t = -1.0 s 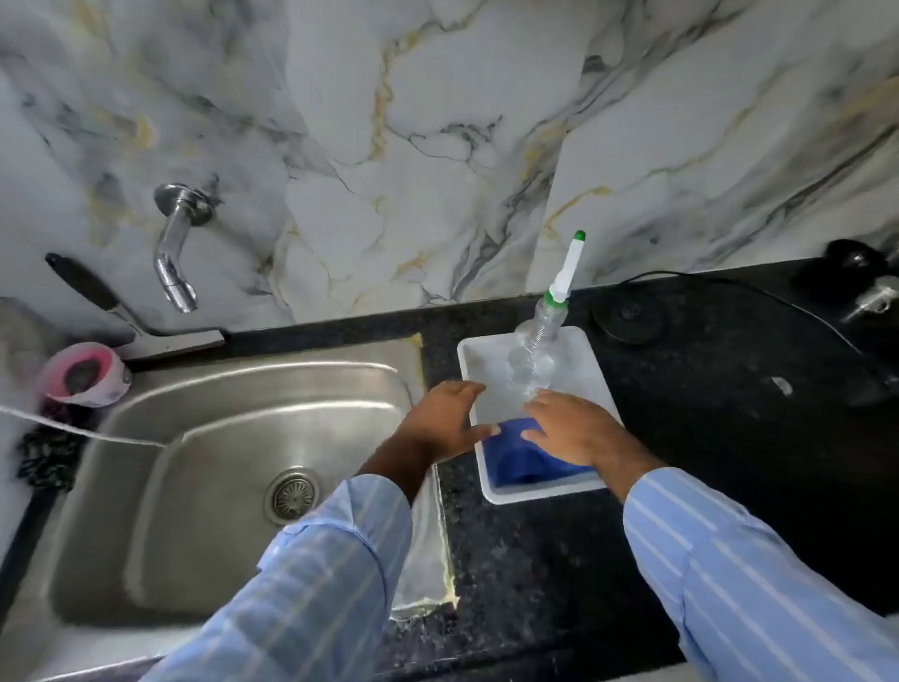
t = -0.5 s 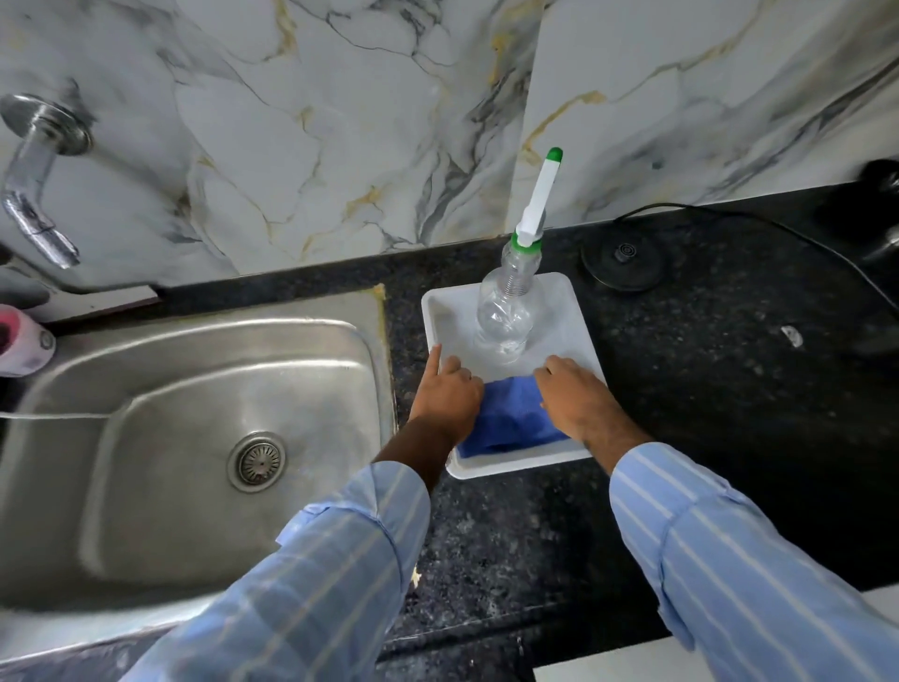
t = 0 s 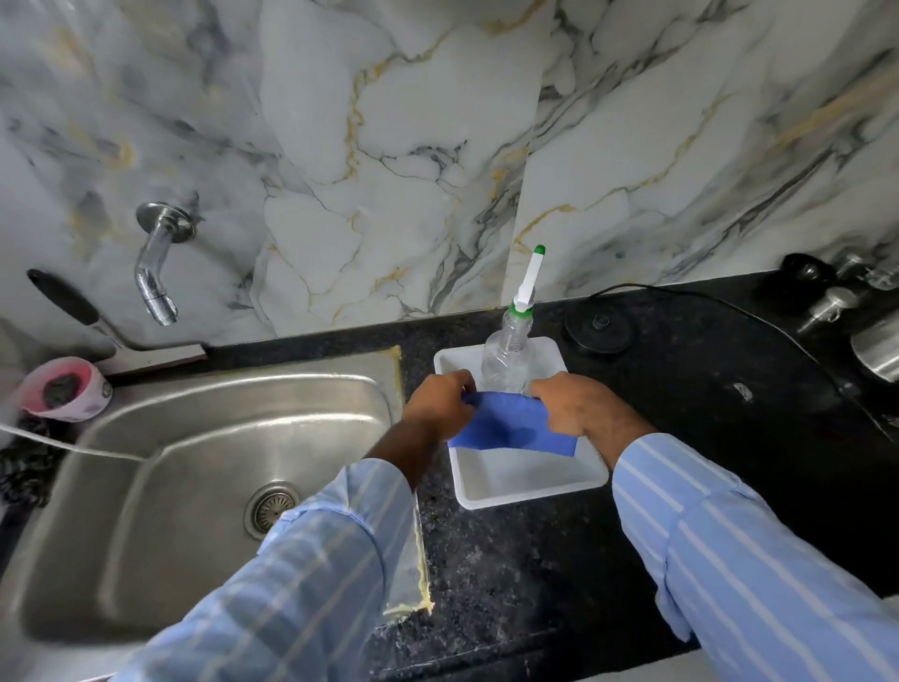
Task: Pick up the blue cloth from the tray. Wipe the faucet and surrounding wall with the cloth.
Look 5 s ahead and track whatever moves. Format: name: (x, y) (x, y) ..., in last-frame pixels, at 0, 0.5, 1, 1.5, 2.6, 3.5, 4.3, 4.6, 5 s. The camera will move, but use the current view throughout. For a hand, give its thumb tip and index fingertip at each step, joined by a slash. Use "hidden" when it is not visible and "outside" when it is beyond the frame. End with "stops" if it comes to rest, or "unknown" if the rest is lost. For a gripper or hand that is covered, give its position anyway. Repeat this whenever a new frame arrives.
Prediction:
blue cloth: (511, 423) (399, 335) (158, 233) (151, 226) (168, 223) (150, 219) (168, 272) (166, 285) (150, 280)
left hand: (467, 400)/(469, 394) (337, 312)/(347, 298) (103, 221)/(56, 204) (123, 220)/(108, 221) (163, 225)/(178, 231) (162, 228)/(180, 226) (173, 272)/(148, 277) (178, 285)/(148, 276) (178, 289)/(150, 258)
right hand: (545, 415)/(543, 402) (451, 320)/(450, 320) (239, 226)/(250, 226) (201, 204)/(222, 199) (120, 50)/outside stops

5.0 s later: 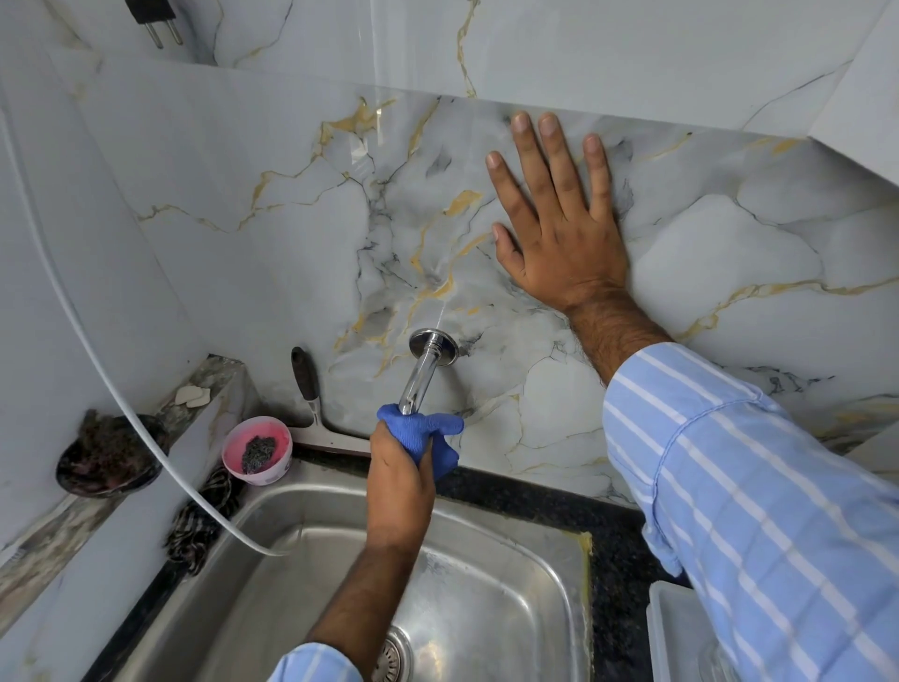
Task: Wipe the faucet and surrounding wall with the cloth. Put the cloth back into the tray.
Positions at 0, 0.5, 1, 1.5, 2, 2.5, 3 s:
blue cloth: (424, 435) (431, 459) (464, 535) (480, 537) (533, 496) (666, 675) outside
left hand: (432, 436)/(435, 411) (432, 456)/(430, 443) (465, 534)/(458, 517) (487, 531)/(459, 466) (467, 508)/(451, 466) (639, 670)/(613, 648) outside
right hand: (505, 213)/(508, 144) (507, 214)/(511, 142) (505, 216)/(505, 146) (458, 471)/(481, 458) (574, 470)/(586, 465) outside/(737, 653) outside

